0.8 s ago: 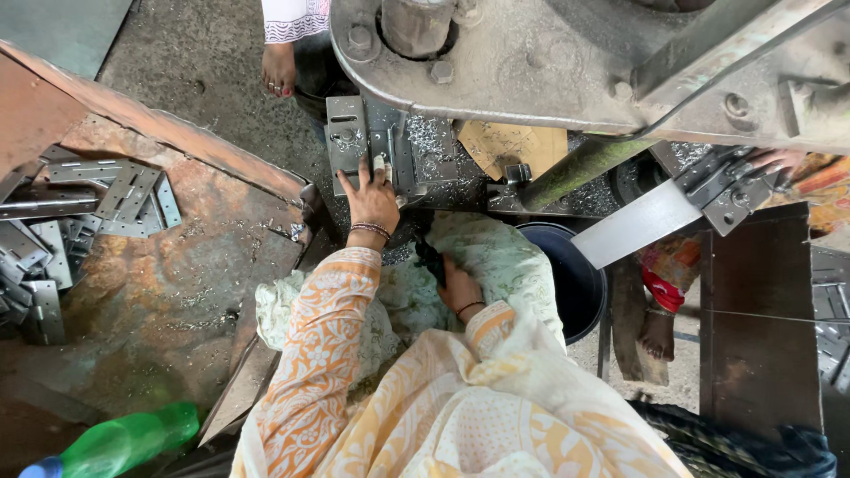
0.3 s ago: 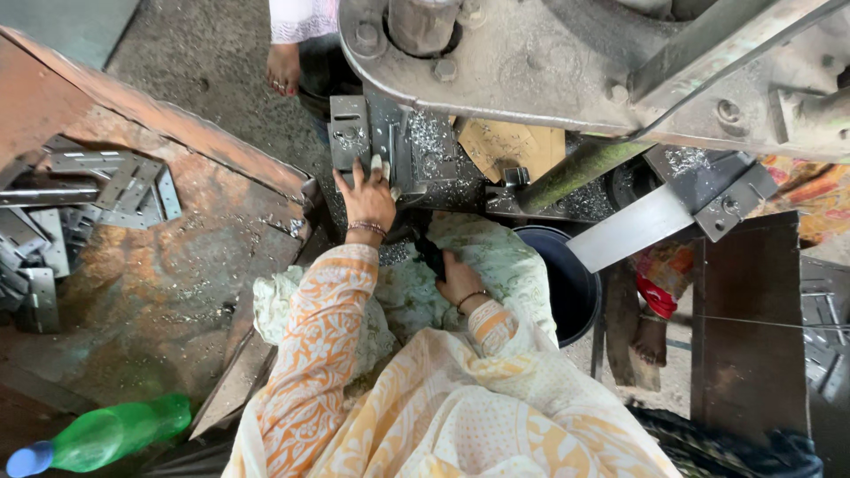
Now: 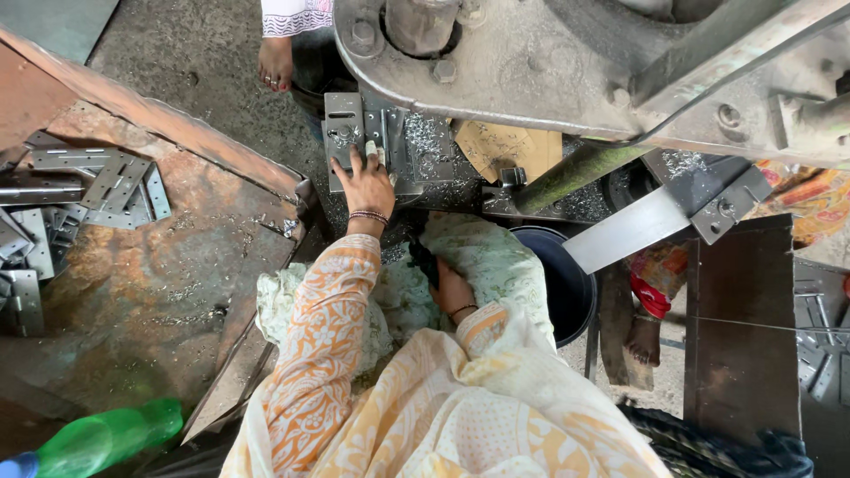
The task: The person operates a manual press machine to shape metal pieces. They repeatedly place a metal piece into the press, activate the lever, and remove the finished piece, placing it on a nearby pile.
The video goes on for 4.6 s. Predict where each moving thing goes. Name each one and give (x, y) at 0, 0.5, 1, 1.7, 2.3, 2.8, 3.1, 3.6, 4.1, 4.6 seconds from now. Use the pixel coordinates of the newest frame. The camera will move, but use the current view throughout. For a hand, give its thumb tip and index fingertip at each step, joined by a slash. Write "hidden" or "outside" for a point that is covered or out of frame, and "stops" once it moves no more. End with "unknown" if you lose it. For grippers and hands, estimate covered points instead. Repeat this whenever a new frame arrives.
perforated steel hinge: (379, 149) (380, 147) (380, 133) (373, 123) hidden hidden hidden hidden hidden hidden
perforated steel hinge: (23, 303) (23, 303) (23, 303) (23, 303) (23, 303) (23, 303) (23, 303) (13, 308) (3, 289) (219, 228)
left hand: (385, 177)/(379, 172) (399, 192)/(383, 175) (397, 186)/(384, 172) (391, 169)/(373, 150) (327, 177)/(314, 152) (175, 293)/(156, 282) (127, 311)/(86, 312) (25, 299)/(2, 300) (32, 300)/(14, 291) (197, 233)/(150, 206)

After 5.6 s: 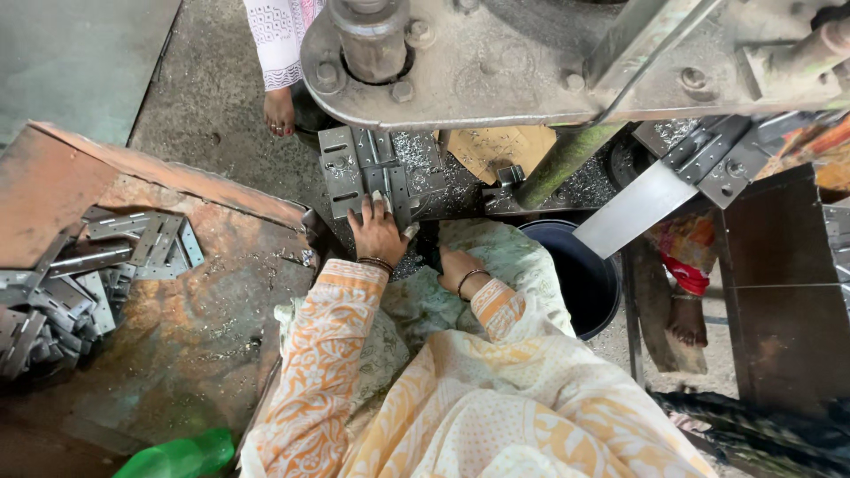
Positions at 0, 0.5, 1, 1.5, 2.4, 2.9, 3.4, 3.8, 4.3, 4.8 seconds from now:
press lever with black wrapped handle: (432, 252) (435, 258) (439, 271) (439, 267) (436, 261) (438, 270) (436, 277) (433, 265) (434, 267) (435, 273)
perforated steel hinge: (388, 197) (387, 185) (385, 180) (386, 177) (381, 170) (378, 167) (379, 163) (374, 151) stops
left hand: (415, 226)/(384, 208) (405, 216)/(381, 200) (401, 218)/(379, 194) (384, 214)/(380, 208) (384, 195)/(377, 200) (388, 195)/(376, 183) (385, 189)/(378, 184) (386, 196)/(378, 186) (378, 183)/(370, 174) (378, 182)/(370, 168)
right hand: (443, 278)/(446, 257) (448, 282)/(450, 261) (450, 292)/(451, 263) (450, 288)/(450, 261) (448, 282)/(449, 259) (446, 286)/(448, 255) (447, 295)/(448, 268) stops

